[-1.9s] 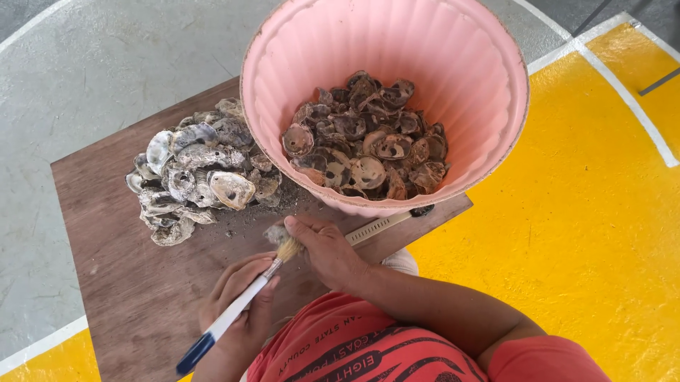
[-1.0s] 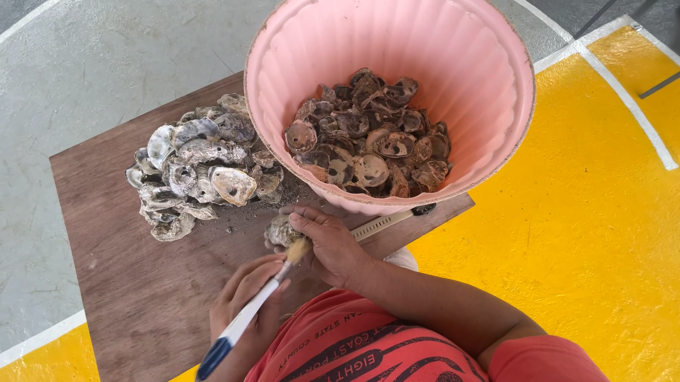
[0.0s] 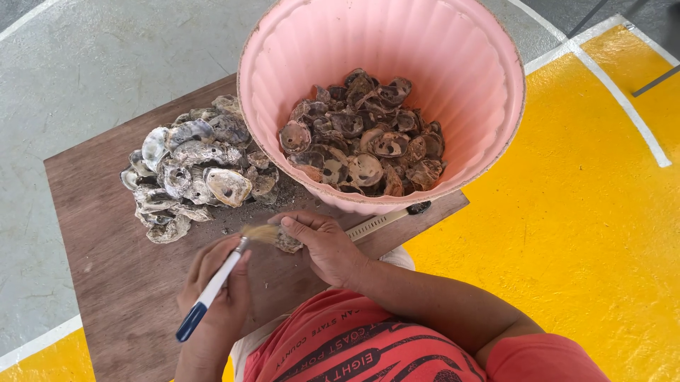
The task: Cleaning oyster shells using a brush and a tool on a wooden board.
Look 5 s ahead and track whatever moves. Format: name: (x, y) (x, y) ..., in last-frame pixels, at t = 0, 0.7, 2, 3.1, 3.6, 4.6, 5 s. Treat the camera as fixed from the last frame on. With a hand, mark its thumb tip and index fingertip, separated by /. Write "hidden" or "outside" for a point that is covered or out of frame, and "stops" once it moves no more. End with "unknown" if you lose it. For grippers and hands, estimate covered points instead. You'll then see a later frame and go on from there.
paintbrush with white and blue handle: (218, 281) (239, 300) (239, 300) (210, 272) (245, 277) (216, 266) (211, 282)
gray oyster shell with a hole: (288, 239) (276, 230) (274, 230) (295, 226) (288, 224) (288, 237) (269, 206)
left hand: (251, 255)/(244, 244) (268, 269)/(262, 254) (266, 270)/(257, 257) (251, 245)/(243, 232) (273, 255)/(265, 242) (249, 246)/(246, 238) (230, 257)/(221, 247)
right hand: (288, 221)/(272, 223) (286, 219)/(272, 236) (287, 221)/(277, 240) (310, 208)/(293, 209) (301, 213)/(283, 219) (294, 228)/(277, 218) (268, 223)/(263, 187)

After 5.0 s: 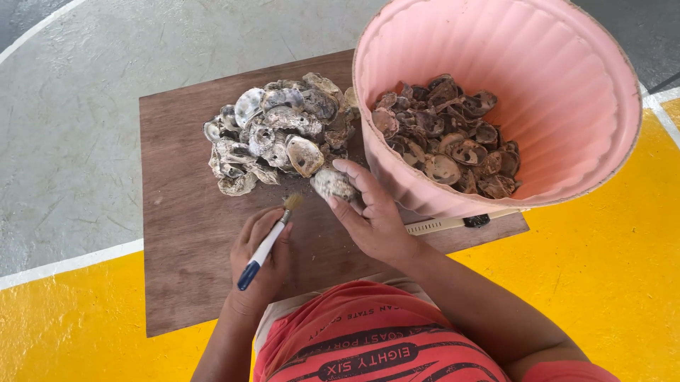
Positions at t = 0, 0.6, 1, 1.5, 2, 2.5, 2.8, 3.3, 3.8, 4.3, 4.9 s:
paintbrush with white and blue handle: (267, 244) (274, 253) (271, 258) (274, 256) (279, 254) (280, 252) (280, 255) (283, 253) (275, 252) (278, 264) (311, 237)
gray oyster shell with a hole: (334, 186) (291, 147) (264, 122) stops
small white ridged oyster shell: hidden hidden hidden hidden hidden hidden (429, 125) (451, 126) (397, 163) (343, 200) (344, 203)
left hand: (288, 224)/(282, 213) (289, 235)/(283, 222) (290, 235)/(286, 222) (291, 235)/(285, 226) (296, 235)/(289, 225) (296, 236)/(289, 224) (296, 237)/(290, 225) (295, 236)/(290, 227) (294, 235)/(290, 225) (312, 240)/(303, 223) (323, 231)/(326, 211)
right hand: (333, 201)/(335, 166) (256, 121)/(265, 99) (267, 158)/(276, 120) (472, 63)/(469, 20) (451, 136)/(424, 111) (432, 146)/(422, 113) (449, 138)/(438, 122) (457, 134)/(444, 116) unknown

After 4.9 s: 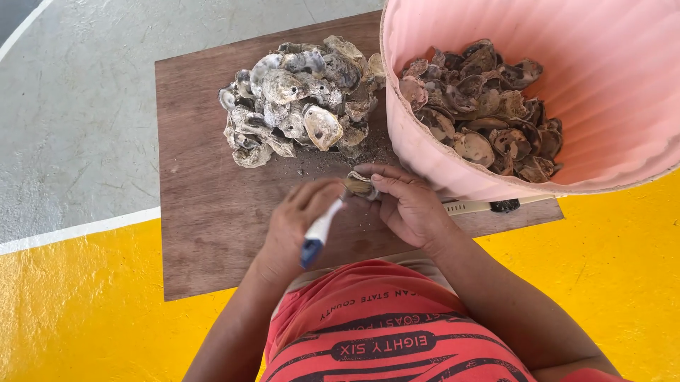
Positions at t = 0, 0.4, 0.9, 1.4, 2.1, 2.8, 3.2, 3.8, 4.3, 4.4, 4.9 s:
paintbrush with white and blue handle: (326, 220) (308, 211) (300, 214) (309, 220) (301, 221) (289, 227) (299, 227) (287, 215) (303, 220) (309, 219) (309, 213)
left hand: (339, 213)/(343, 192) (327, 205)/(327, 186) (328, 205)/(328, 190) (336, 209)/(331, 196) (333, 213)/(329, 200) (328, 213)/(322, 198) (330, 211)/(324, 197) (318, 203)/(313, 191) (337, 210)/(333, 195) (338, 211)/(334, 195) (330, 206)/(329, 193)
right hand: (377, 177)/(359, 169) (373, 187)/(359, 173) (363, 198)/(361, 174) (367, 204)/(362, 183) (365, 203)/(362, 192) (361, 204)/(359, 195) (369, 201)/(360, 186) (373, 188)/(365, 181) (362, 203)/(357, 175) (364, 206)/(359, 170) (365, 204)/(361, 168)

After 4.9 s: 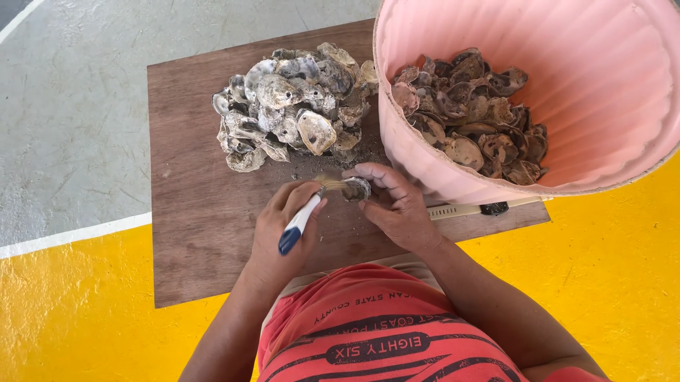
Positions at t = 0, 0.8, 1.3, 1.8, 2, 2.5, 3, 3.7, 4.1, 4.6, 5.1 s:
paintbrush with white and blue handle: (306, 212) (305, 212) (300, 209) (331, 173) (344, 186) (294, 192) (297, 202) (305, 210) (311, 211) (314, 207) (306, 205)
small white ridged oyster shell: (356, 189) (396, 202) (417, 210) (445, 240) (532, 255) (549, 108) (484, 45) (366, 150) stops
left hand: (326, 206)/(326, 193) (315, 231)/(320, 227) (297, 224)/(301, 225) (347, 196)/(338, 195) (359, 193)/(352, 188) (322, 178)/(317, 167) (322, 184)/(314, 172) (325, 194)/(316, 181) (332, 198)/(328, 188) stops
right hand: (360, 205)/(357, 169) (401, 218)/(391, 185) (427, 230)/(419, 194) (462, 257)/(448, 215) (543, 273)/(534, 222) (577, 115)/(559, 70) (497, 57)/(478, 26) (324, 78)/(307, 34) (489, 96)/(477, 72) (494, 111)/(486, 102) (449, 123)/(451, 83)

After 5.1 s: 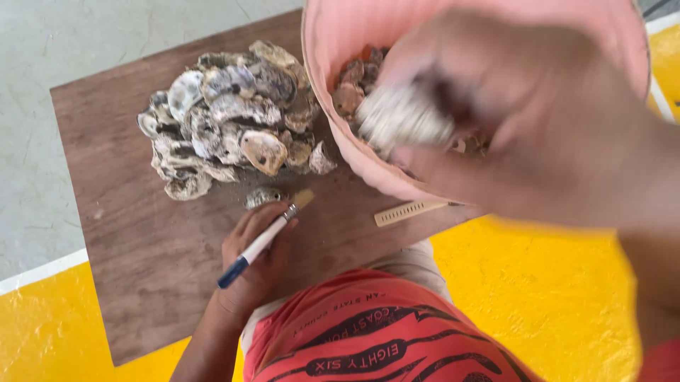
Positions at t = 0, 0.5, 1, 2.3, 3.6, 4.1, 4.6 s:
paintbrush with white and blue handle: (265, 239) (262, 278) (279, 255) (248, 223) (284, 235) (240, 224) (239, 223)
small beige cupped oyster shell: (404, 117) (315, 213) (317, 211) (319, 214) (323, 213) (320, 211) (327, 205)
left hand: (294, 225)/(286, 210) (294, 251)/(287, 238) (308, 241)/(302, 230) (283, 213)/(275, 207) (310, 235)/(304, 226) (281, 215)/(271, 205) (278, 217)/(269, 205)
right hand: (400, 157)/(395, 112) (332, 213)/(313, 201) (332, 206)/(318, 196) (336, 206)/(321, 197) (341, 201)/(328, 194) (334, 219)/(324, 197) (330, 224)/(328, 201)

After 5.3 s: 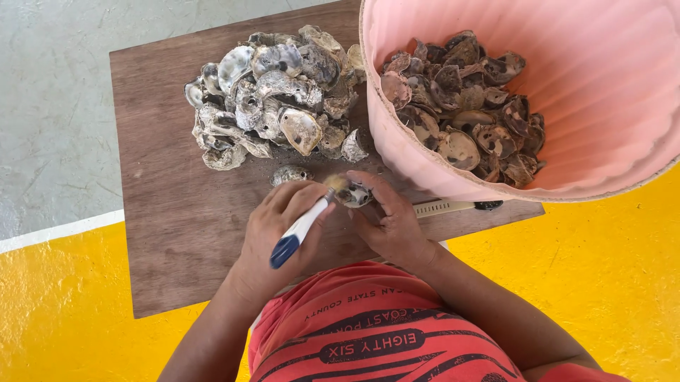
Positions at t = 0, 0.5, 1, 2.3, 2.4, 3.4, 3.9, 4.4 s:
paintbrush with white and blue handle: (307, 221) (322, 222) (292, 213) (289, 243) (297, 245) hidden hidden (303, 241)
small beige cupped oyster shell: (354, 193) (357, 194) (351, 202) (323, 168) stops
left hand: (330, 208)/(326, 194) (338, 216)/(337, 203) (307, 205)/(305, 186) (309, 221)/(304, 208) (314, 222)/(309, 208) unknown
right hand: (353, 214)/(348, 176) (356, 211)/(351, 175) (355, 219)/(346, 185) (463, 155)/(484, 102) (500, 76)/(516, 24) (491, 101)/(478, 88) (496, 102)/(513, 98) (494, 138)/(474, 125)

